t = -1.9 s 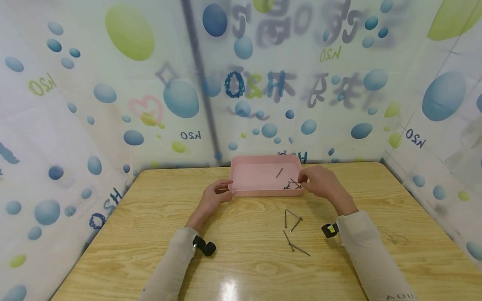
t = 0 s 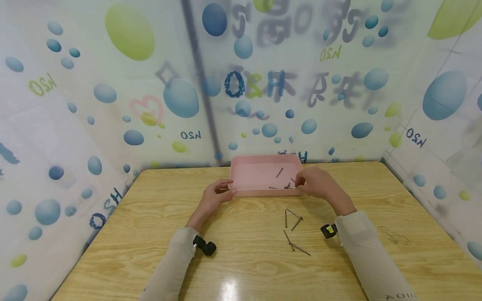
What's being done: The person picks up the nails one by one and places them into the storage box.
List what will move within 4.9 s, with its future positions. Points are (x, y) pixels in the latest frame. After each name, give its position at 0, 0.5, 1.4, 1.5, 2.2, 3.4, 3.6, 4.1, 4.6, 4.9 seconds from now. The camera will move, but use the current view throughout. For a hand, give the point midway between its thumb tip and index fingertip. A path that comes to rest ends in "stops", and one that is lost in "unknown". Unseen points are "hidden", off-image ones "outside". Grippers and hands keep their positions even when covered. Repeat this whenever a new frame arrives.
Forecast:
dark metal nail: (294, 214) (294, 214) (293, 212) (293, 212) (292, 209) (291, 207) (291, 205) (289, 204) (288, 198) (287, 195)
dark metal nail: (297, 224) (297, 224) (297, 224) (297, 224) (298, 222) (306, 219) (301, 218) stops
right hand: (293, 188) (293, 206) (294, 216) (294, 216) (295, 215) (293, 210) (293, 208) (290, 207) (289, 203) (291, 200)

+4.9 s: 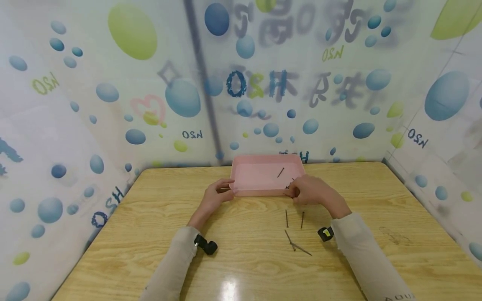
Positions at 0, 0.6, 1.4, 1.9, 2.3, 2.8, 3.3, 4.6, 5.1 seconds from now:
dark metal nail: (288, 195) (287, 191) (289, 187) (289, 180) (288, 178) (287, 186) (287, 186) hidden hidden
right hand: (292, 200) (289, 194) (289, 189) (292, 182) (291, 180) (291, 178) (293, 182) (299, 214) (299, 214)

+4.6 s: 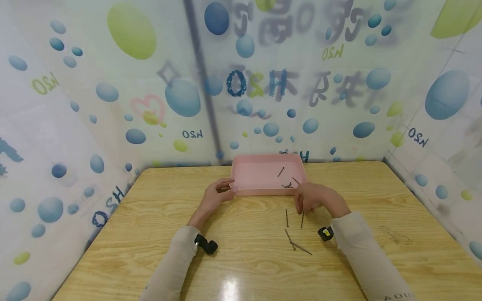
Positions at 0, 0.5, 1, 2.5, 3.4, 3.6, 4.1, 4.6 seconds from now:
dark metal nail: (302, 220) (298, 218) (296, 212) (294, 208) (292, 197) (292, 195) (291, 193) (291, 188)
right hand: (299, 213) (299, 213) (301, 210) (300, 209) (296, 201) (298, 199) (296, 195) (294, 192)

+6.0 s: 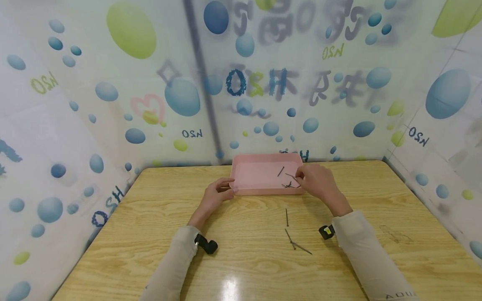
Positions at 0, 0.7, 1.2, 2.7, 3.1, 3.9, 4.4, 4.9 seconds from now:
dark metal nail: (291, 176) (290, 173) (286, 187) hidden hidden hidden hidden hidden
right hand: (293, 178) (293, 176) (294, 178) (283, 214) (283, 216) (288, 213) stops

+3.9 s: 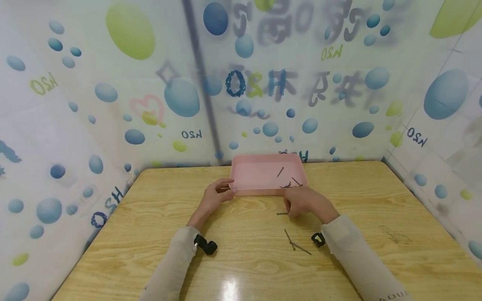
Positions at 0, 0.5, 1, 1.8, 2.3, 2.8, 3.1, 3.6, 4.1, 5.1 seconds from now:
dark metal nail: (283, 213) (284, 213) (284, 210) (284, 198) (285, 194) (286, 187) (287, 184) (289, 180) (289, 176) (286, 185)
right hand: (287, 214) (289, 213) (288, 211) (289, 200) (290, 196) (290, 191) (291, 188) (294, 183) (293, 178) (292, 178)

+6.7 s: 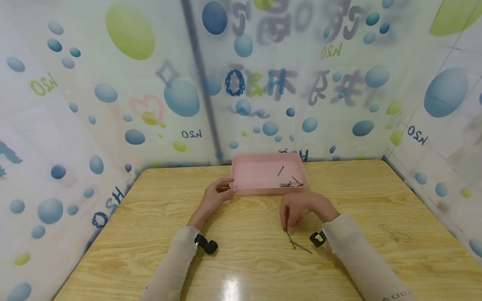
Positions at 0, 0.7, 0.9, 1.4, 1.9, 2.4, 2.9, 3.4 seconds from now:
dark metal nail: (291, 239) (286, 235) (281, 227) (281, 213) (283, 210) (284, 209) (283, 208) (284, 205)
dark metal nail: (302, 247) (296, 243) (287, 234) (283, 221) (284, 218) (284, 217) (284, 215) (281, 211)
right hand: (282, 231) (283, 225) (284, 221) (288, 212) (288, 210) (288, 209) (287, 209) (289, 206)

